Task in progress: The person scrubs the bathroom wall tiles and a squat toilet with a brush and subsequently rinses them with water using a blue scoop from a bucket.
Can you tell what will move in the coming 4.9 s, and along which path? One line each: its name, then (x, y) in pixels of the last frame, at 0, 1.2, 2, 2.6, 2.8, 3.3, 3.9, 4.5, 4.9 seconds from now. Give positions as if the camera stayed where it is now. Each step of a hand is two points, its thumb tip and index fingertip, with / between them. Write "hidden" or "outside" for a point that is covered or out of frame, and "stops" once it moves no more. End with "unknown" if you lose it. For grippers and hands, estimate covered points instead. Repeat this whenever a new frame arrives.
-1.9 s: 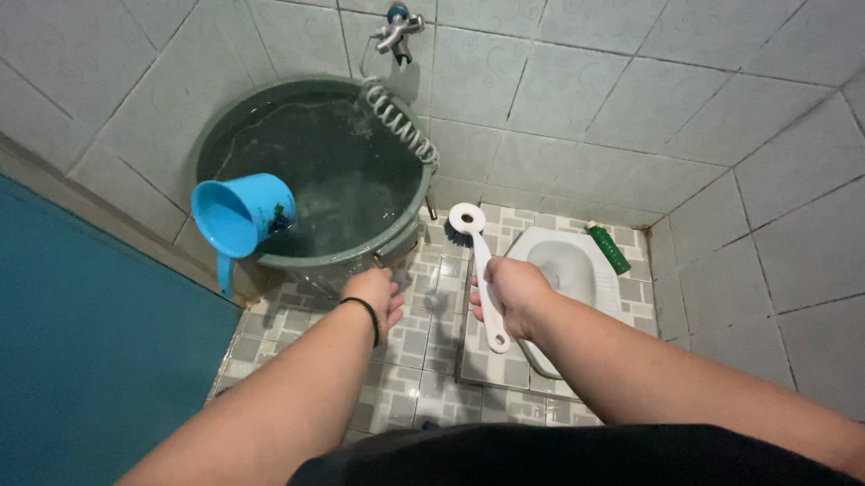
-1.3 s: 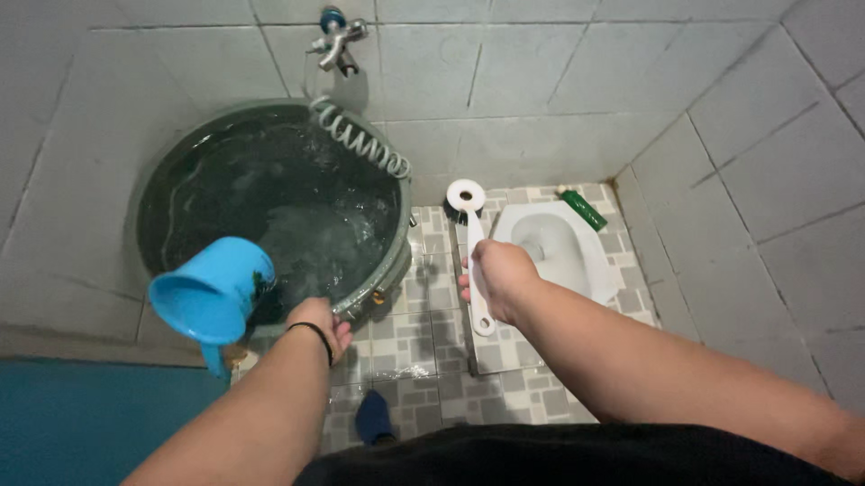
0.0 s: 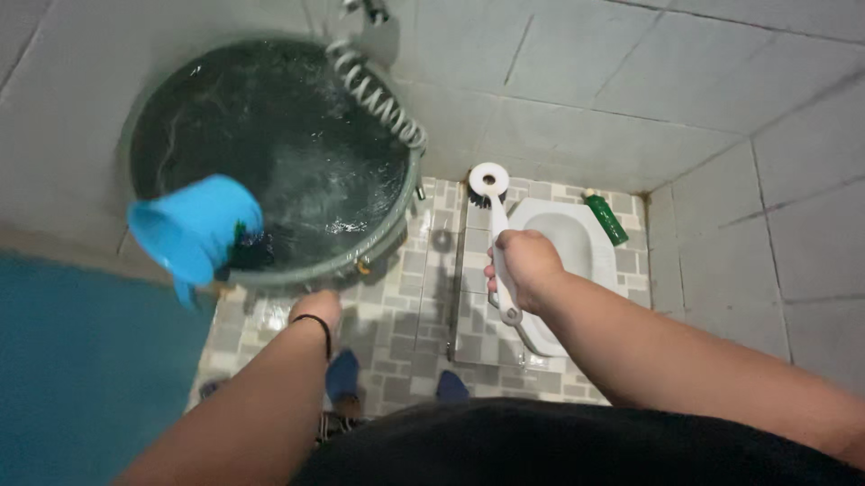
white scrub brush with black bristles: (500, 239) (499, 397) outside outside outside outside (655, 481) (661, 484) (643, 479)
left hand: (333, 308)/(328, 302) (328, 405)/(332, 407) (433, 426)/(429, 427) (512, 452)/(500, 451) (519, 451)/(506, 450) (468, 459)/(456, 462) (417, 464)/(405, 463) (412, 459)/(402, 464) (409, 437)/(392, 417)
right hand: (500, 239)/(492, 247) (499, 412)/(501, 403) outside outside outside outside outside/(652, 483) outside/(658, 485) outside/(644, 479)

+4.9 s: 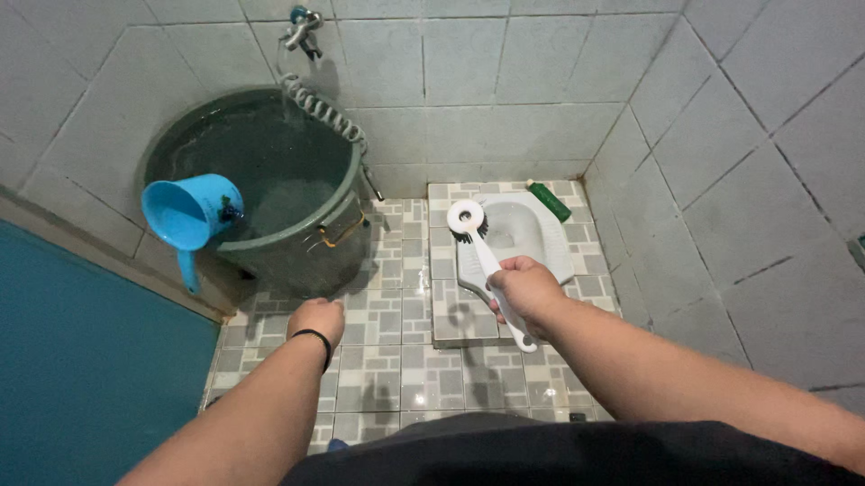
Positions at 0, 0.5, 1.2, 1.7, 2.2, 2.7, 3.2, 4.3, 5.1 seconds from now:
white scrub brush with black bristles: (489, 269) (416, 247) (346, 252) (348, 256) (351, 255) (359, 262) (362, 263) (471, 219) (439, 56)
blue plastic water scoop: (191, 212) (191, 212) (204, 229) (211, 235) (222, 224) (237, 209) (242, 209) (399, 132) (383, 53)
left hand: (336, 304)/(327, 304) (235, 295)/(222, 308) (199, 265)/(188, 278) (214, 264)/(200, 275) (204, 244)/(192, 255) (231, 251)/(217, 251) (262, 232)/(253, 235) (392, 182)/(376, 180) (379, 70)/(376, 92)
right hand: (493, 280)/(494, 273) (415, 254)/(419, 251) (340, 252)/(349, 253) (343, 256)/(351, 257) (346, 255)/(356, 257) (354, 261)/(362, 264) (359, 262)/(364, 266) (474, 199)/(466, 193) (435, 64)/(440, 63)

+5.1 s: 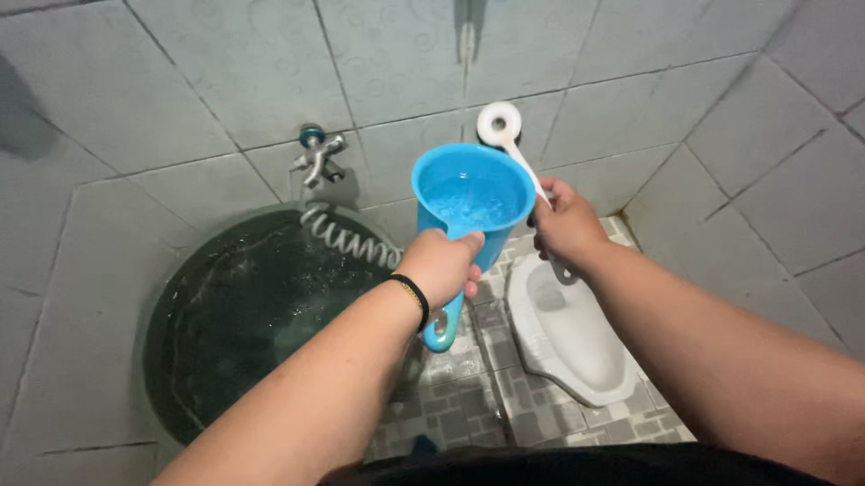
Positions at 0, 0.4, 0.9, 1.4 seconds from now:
white scrub brush with black bristles: (532, 184) (465, 67) (463, 40) (458, 19)
blue plastic water scoop: (472, 203) (413, 133) (415, 107) (420, 96)
left hand: (480, 237)/(472, 256) (422, 157)/(423, 178) (430, 130)/(426, 158) (437, 120)/(438, 141)
right hand: (532, 197)/(530, 189) (478, 105)/(481, 75) (476, 79)/(476, 44) (476, 60)/(475, 29)

